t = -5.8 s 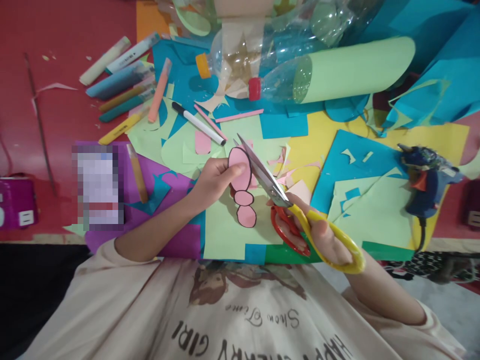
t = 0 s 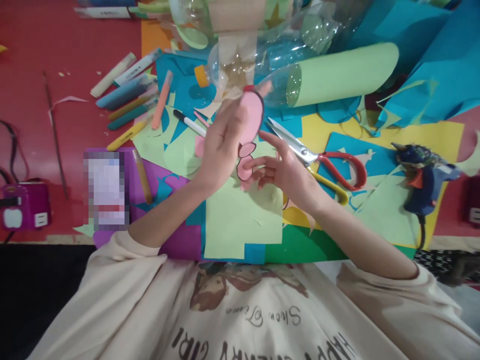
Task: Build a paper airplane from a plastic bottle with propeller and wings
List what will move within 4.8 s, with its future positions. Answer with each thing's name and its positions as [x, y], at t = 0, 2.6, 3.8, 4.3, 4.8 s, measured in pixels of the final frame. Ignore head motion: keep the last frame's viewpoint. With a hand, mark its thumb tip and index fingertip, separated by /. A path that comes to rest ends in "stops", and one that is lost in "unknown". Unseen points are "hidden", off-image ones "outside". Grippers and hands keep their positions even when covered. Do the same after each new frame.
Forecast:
pink paper propeller: hidden [251, 158] [266, 146] [249, 147] [251, 147]
blue hot glue gun: [426, 178] hidden [328, 140] [322, 155] [303, 163]

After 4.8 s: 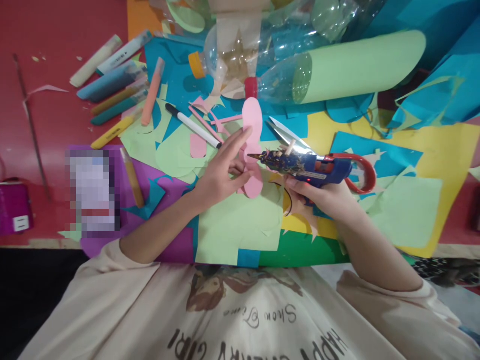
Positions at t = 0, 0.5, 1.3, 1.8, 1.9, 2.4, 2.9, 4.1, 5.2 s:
blue hot glue gun: [309, 168] [306, 169] [308, 168] [311, 167] [312, 167] [313, 167] [332, 159] [316, 168] [311, 172]
left hand: [256, 177]/[256, 129] [256, 177]/[256, 128] [254, 177]/[253, 128] [253, 176]/[251, 125] [254, 176]/[250, 126] [251, 174]/[246, 124] [252, 174]/[244, 122] [256, 179]/[255, 129] [254, 175]/[247, 122]
right hand: [283, 183]/[292, 185] [282, 185]/[296, 194] [284, 183]/[298, 191] [285, 182]/[298, 188] [284, 182]/[298, 188] [285, 180]/[295, 184] [299, 173]/[303, 178] [286, 181]/[295, 184] [286, 188]/[298, 195]

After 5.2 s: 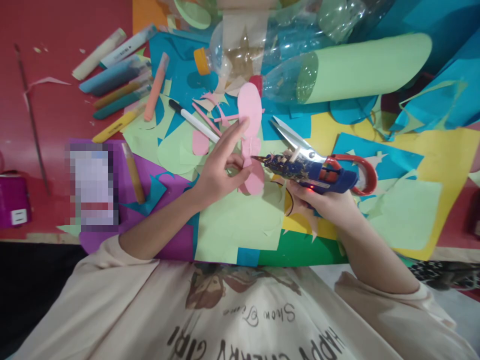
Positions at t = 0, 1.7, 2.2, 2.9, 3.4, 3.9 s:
pink paper propeller: [251, 140] [249, 143] [242, 142] [249, 150] [251, 153] [252, 154]
blue hot glue gun: [313, 172] [420, 163] stops
red-capped bottle wrapped in green paper: [337, 73] [337, 73] [343, 68] [344, 182] [342, 181] [339, 181]
left hand: [256, 173]/[251, 119] [251, 168]/[250, 121] [245, 163]/[239, 115] [250, 177]/[254, 125] [252, 182]/[258, 130] [252, 183]/[260, 131]

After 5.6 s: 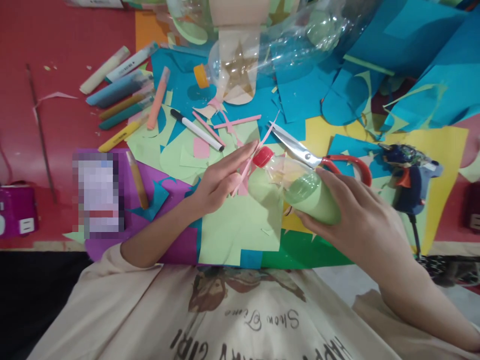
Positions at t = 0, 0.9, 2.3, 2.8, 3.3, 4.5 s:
pink paper propeller: [253, 158] [254, 160] hidden [260, 153] [262, 152] hidden
red-capped bottle wrapped in green paper: [313, 193] [306, 200] [303, 203] [303, 200] [304, 199] [303, 183]
left hand: [240, 179]/[260, 148] [225, 164]/[253, 165] unknown
right hand: [300, 204]/[313, 170] [291, 212]/[303, 179] [287, 215]/[305, 185] [290, 212]/[306, 179] [289, 210]/[305, 177] [285, 196]/[289, 163]

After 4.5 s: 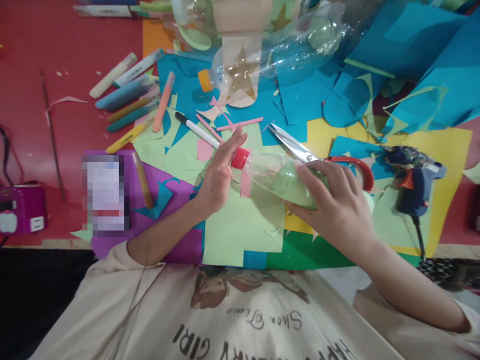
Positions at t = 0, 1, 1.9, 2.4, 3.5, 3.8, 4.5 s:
pink paper propeller: hidden [241, 146] [241, 145] [236, 197] [221, 155] stops
red-capped bottle wrapped in green paper: [304, 183] [302, 183] [302, 183] [302, 142] [260, 98] stops
small pink paper piece: [204, 150] [204, 150] [204, 150] [209, 151] [226, 180] [236, 175] [255, 166]
right hand: [287, 196]/[290, 164] [283, 195]/[290, 168] [281, 193]/[287, 167] [284, 162]/[262, 156] [239, 183]/[223, 169] [236, 167]/[219, 164] [272, 152]/[265, 148]

